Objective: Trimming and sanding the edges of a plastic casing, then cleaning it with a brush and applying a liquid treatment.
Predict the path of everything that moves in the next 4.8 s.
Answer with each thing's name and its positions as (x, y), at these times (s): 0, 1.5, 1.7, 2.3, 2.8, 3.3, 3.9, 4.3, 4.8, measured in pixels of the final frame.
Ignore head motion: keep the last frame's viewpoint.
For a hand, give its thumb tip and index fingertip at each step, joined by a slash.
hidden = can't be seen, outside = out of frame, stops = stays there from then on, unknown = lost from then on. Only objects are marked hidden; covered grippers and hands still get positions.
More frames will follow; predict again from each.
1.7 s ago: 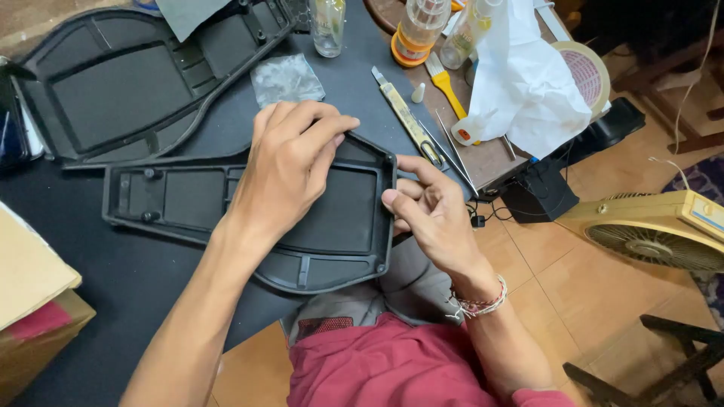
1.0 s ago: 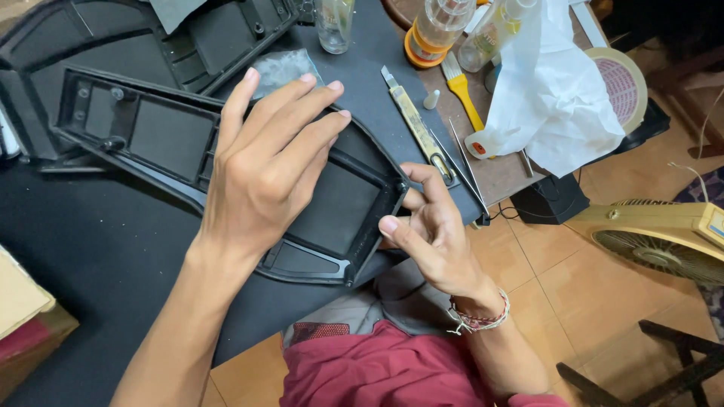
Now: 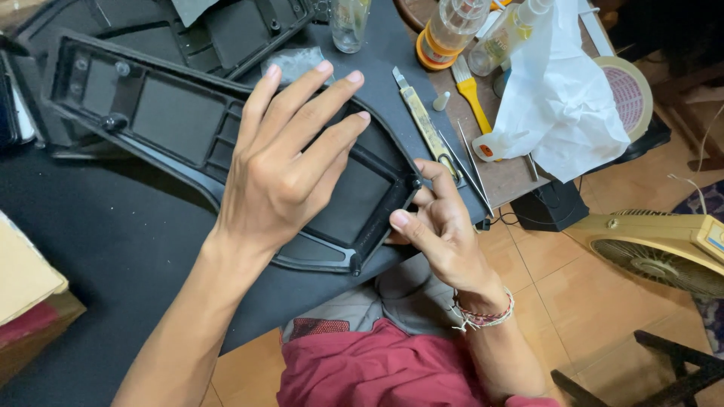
black plastic casing: (255, 158) (304, 198) (304, 197) (303, 187) (244, 151) (265, 156) (275, 159) (270, 173) (276, 180)
left hand: (340, 123)/(361, 122) (202, 268)/(175, 223) (201, 266)/(175, 221) (215, 244)/(167, 193) (196, 191)/(128, 138) (201, 192)/(162, 140) (206, 195)/(186, 147) outside/(202, 349) unknown
right hand: (399, 215)/(408, 168) (428, 234)/(427, 193) (426, 236)/(425, 195) (421, 242)/(419, 190) (391, 277)/(373, 204) (377, 213)/(345, 174) (380, 212)/(356, 173) (362, 223)/(342, 192) (366, 217)/(347, 188)

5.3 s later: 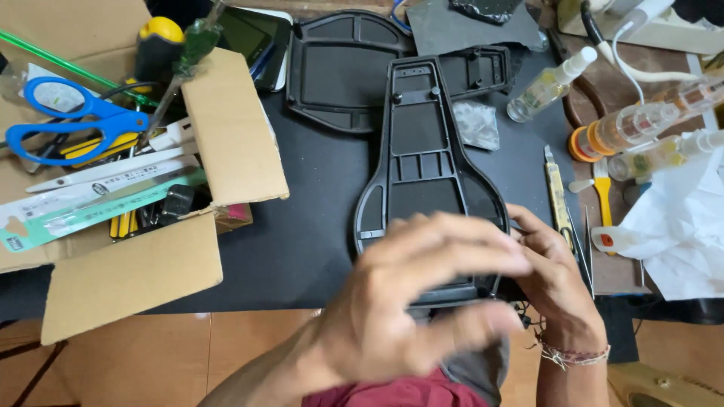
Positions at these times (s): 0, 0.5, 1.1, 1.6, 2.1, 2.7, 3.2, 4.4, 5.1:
black plastic casing: (425, 185) (449, 179) (448, 179) (371, 100) (355, 87) (339, 89) stops
black plastic casing: (368, 70) (372, 77) (356, 186) (404, 196) (408, 176) (420, 186) (438, 208) (479, 186) (474, 181)
left hand: (498, 314)/(514, 270) (339, 160)/(358, 138) (409, 286)/(405, 286) (377, 193)/(372, 183) (356, 182)/(379, 175) (354, 202)/(389, 194) (360, 210)/(388, 203) (409, 225)/(412, 212) (407, 227)/(403, 199)
right hand: (497, 243)/(489, 210) (533, 220)/(519, 195) (545, 181)/(523, 150) (434, 111)/(439, 90) (400, 85)/(411, 72) (465, 115)/(462, 79) (492, 218)/(494, 200) (531, 218)/(520, 188) (531, 210)/(522, 193)

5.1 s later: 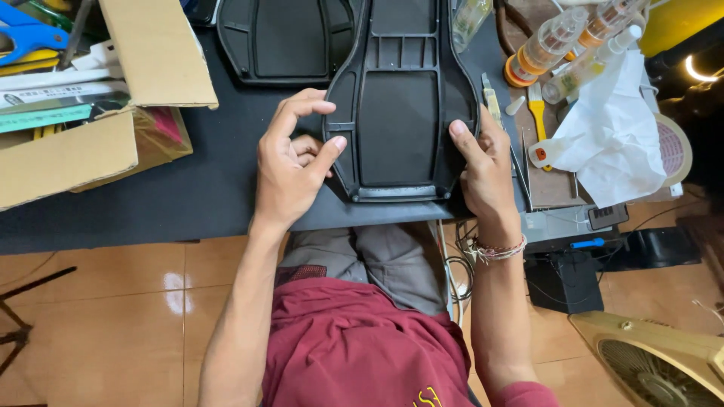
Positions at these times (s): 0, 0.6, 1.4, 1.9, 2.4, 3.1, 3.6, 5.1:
black plastic casing: (402, 90) (394, 97) (390, 99) (386, 103) (385, 103) (380, 104) (382, 102) (416, 128)
left hand: (338, 140)/(330, 108) (331, 142)/(317, 97) (322, 129)/(308, 86) (318, 129)/(303, 88) (324, 127)/(303, 87) (316, 123)/(298, 80) (315, 131)/(298, 79) (382, 230)/(345, 128)
right hand: (458, 116)/(450, 102) (458, 124)/(449, 114) (452, 146)/(446, 102) (428, 201)/(450, 95) (433, 197)/(438, 102) (448, 189)/(431, 116) (458, 180)/(432, 126) (477, 160)/(499, 175)

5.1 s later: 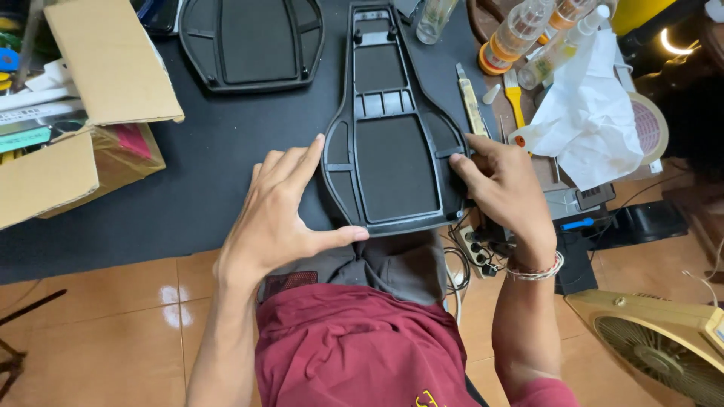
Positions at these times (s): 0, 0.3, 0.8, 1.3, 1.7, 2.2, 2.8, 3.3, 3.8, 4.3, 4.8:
black plastic casing: (390, 130) (384, 123) (389, 117) (382, 111) (368, 117) (368, 117) (368, 117) (367, 125) (365, 129) (369, 135) (371, 125)
gray and blue sandpaper piece: (400, 46) (400, 46) (400, 46) (400, 46) (409, 73) (417, 90) (384, 194) (333, 232) (342, 235) (398, 200) (402, 210)
left hand: (363, 236)/(318, 136) (349, 217)/(318, 128) (344, 154)/(347, 127) (360, 126)/(379, 92) (340, 133)/(364, 96) (364, 142)/(357, 99) (355, 194)/(345, 160) (320, 214)/(330, 202) (324, 213)/(330, 207) (338, 217)/(333, 205) (342, 213)/(347, 184)
right hand: (455, 158)/(477, 171) (453, 143)/(460, 118) (455, 83)/(440, 70) (427, 62)/(401, 43) (409, 84)/(414, 60) (449, 74)/(450, 85) (412, 184)/(370, 168) (348, 228)/(323, 214) (363, 231)/(330, 219) (384, 201)/(370, 190) (376, 196)/(367, 176)

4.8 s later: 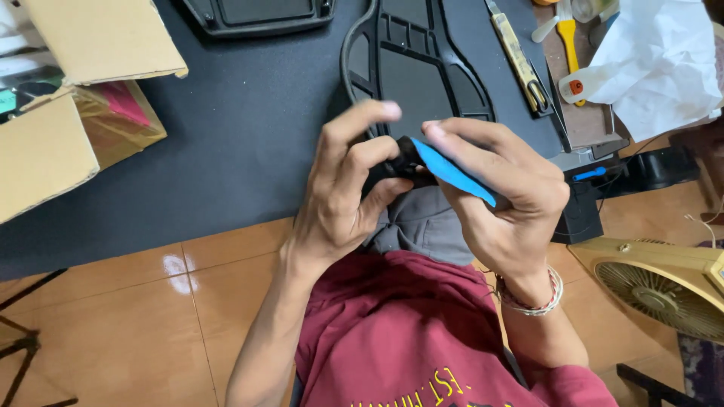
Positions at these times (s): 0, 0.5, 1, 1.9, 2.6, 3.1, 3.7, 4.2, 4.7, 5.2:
gray and blue sandpaper piece: (450, 172) (420, 190) (445, 170) (415, 193) (457, 153) (429, 192) (420, 187) (419, 181) (492, 175) (430, 191)
left hand: (401, 183)/(399, 147) (407, 185)/(398, 167) (412, 186)/(398, 159) (401, 184)/(393, 163) (415, 196)/(400, 167) (410, 188)/(396, 163) (414, 178)/(400, 170) (422, 183)/(409, 174) (425, 194)/(408, 171) (416, 186)/(401, 169)
right hand: (437, 159)/(429, 136) (425, 185)/(400, 166) (435, 168)/(418, 148) (427, 188)/(404, 159) (454, 160)/(433, 140) (432, 182)/(416, 161) (428, 195)/(412, 159) (448, 191)/(412, 156) (496, 174)/(485, 149) (446, 203)/(419, 169)

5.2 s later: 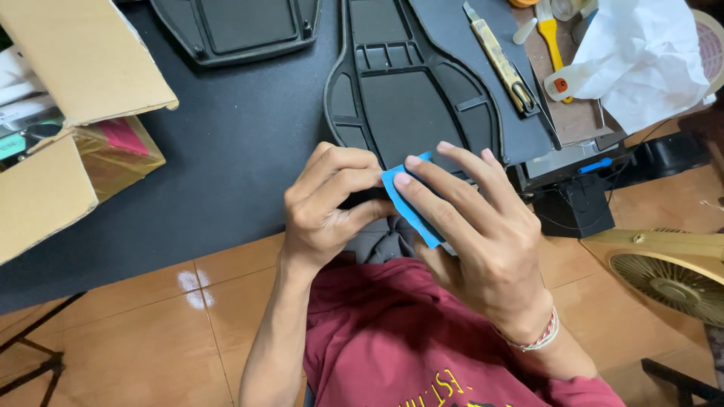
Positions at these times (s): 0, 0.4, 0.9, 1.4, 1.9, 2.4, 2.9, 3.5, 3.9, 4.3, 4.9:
black plastic casing: (402, 86) (402, 85) (400, 82) (399, 72) stops
gray and blue sandpaper piece: (409, 201) (415, 208) (404, 200) (401, 195) (415, 211) (403, 212) (404, 206) (399, 208) (398, 217) (396, 214) (397, 207)
left hand: (399, 196)/(385, 180) (408, 198)/(389, 183) (407, 197)/(391, 184) (393, 180)/(397, 181) stops
right hand: (428, 212)/(399, 180) (421, 194)/(400, 179) (447, 190)/(398, 174) (439, 207)/(404, 171) (453, 214)/(408, 173) (437, 216)/(408, 172) (430, 210)/(410, 170) (426, 213)/(406, 171) (426, 223)/(407, 179) (426, 222)/(405, 177) (430, 219)/(403, 172)

